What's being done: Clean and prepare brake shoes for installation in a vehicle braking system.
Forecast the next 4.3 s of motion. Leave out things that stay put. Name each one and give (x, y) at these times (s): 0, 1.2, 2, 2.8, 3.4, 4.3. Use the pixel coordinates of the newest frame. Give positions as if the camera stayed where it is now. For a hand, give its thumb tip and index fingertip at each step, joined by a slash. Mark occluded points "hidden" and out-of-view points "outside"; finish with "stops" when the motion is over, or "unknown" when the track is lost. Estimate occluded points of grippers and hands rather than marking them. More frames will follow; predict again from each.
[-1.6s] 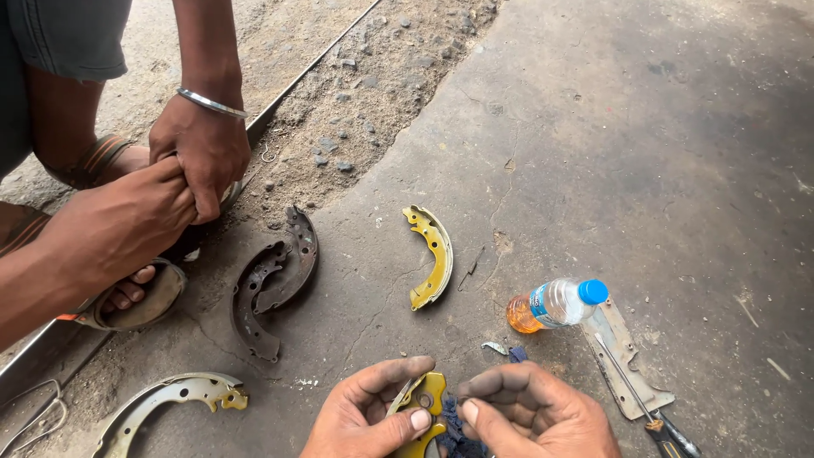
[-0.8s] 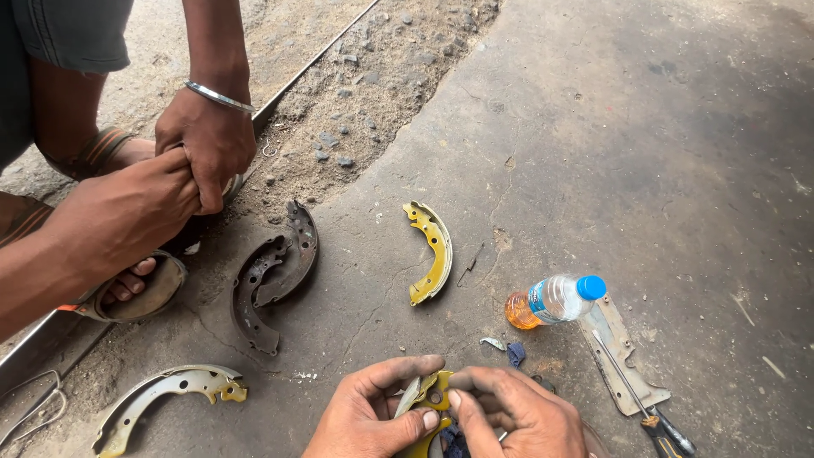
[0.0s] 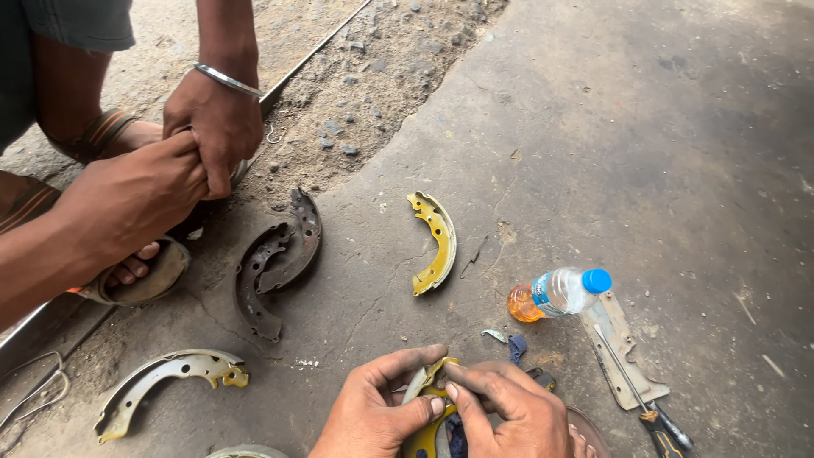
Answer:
yellow brake shoe with lever: (426, 420) (423, 433) (421, 436) (412, 434) (416, 434) (398, 413)
left hand: (441, 402)/(446, 352) (432, 393)/(446, 353) (437, 398)/(451, 361) (430, 383)/(443, 348) (424, 390)/(443, 350) (397, 366)/(409, 322)
right hand: (453, 387)/(451, 362) (463, 396)/(457, 367) (468, 403)/(458, 379) (466, 396)/(450, 364) (466, 398)/(446, 365) (560, 350)/(574, 333)

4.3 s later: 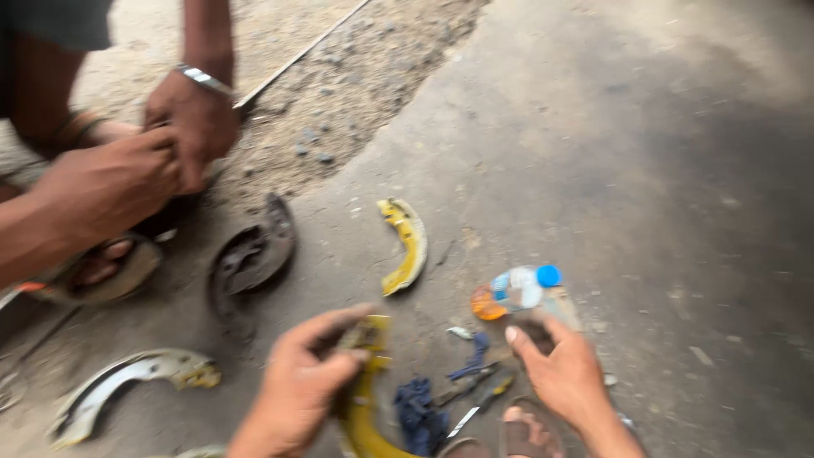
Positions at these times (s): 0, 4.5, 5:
yellow brake shoe with lever: (360, 405) (413, 422) (418, 424)
left hand: (359, 359)/(371, 317) (406, 374)/(413, 327) (414, 377)/(421, 330)

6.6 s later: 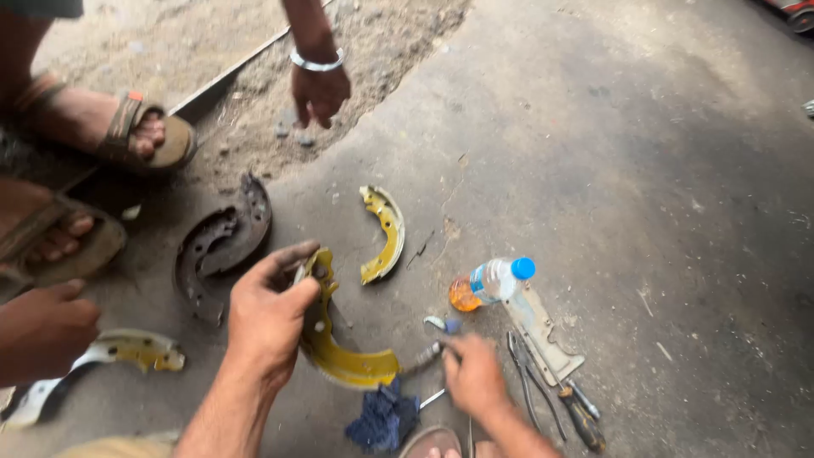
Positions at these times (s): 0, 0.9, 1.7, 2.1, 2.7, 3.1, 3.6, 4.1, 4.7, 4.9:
yellow brake shoe with lever: (324, 346) (339, 356) (355, 371) (354, 377) (358, 378) (355, 387) stops
metal brake adjuster rod: (422, 358) (389, 348) stops
left hand: (319, 284)/(317, 249) (337, 297)/(342, 259) (359, 308)/(370, 269) (361, 310)/(369, 273) (362, 308)/(368, 274) (361, 308)/(364, 274) (362, 323)/(373, 286) (359, 320)/(373, 288) (368, 319)/(378, 285) (369, 320)/(377, 285)
right hand: (448, 362)/(449, 349) (438, 359)/(449, 349) (380, 289)/(382, 277) (377, 294)/(376, 279) (379, 301)/(373, 284) (374, 306)/(368, 287) (387, 324)/(374, 301) (391, 326)/(376, 302) (377, 314)/(382, 295) (381, 312)/(380, 293)

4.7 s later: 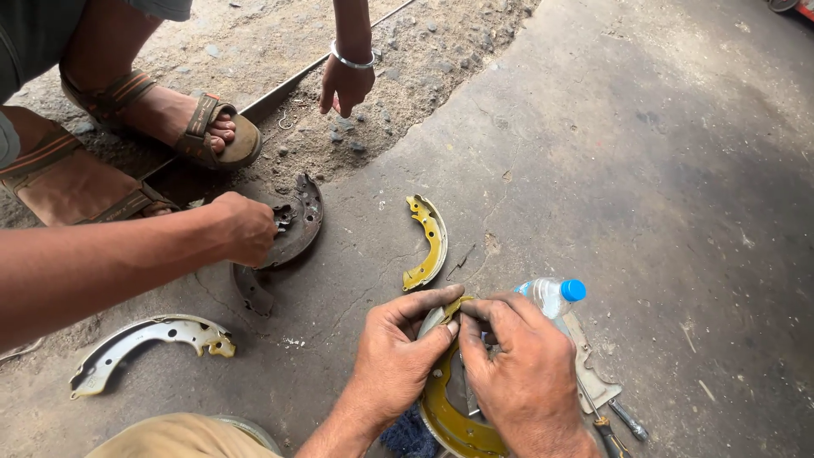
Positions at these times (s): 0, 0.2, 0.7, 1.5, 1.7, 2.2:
left hand: (449, 328)/(457, 295) (448, 329)/(455, 295) (451, 316)/(455, 290) stops
right hand: (463, 325)/(470, 306) (467, 323)/(469, 304) (471, 327)/(461, 304) (475, 331)/(461, 298) (478, 329)/(468, 293) (594, 334)/(599, 320)

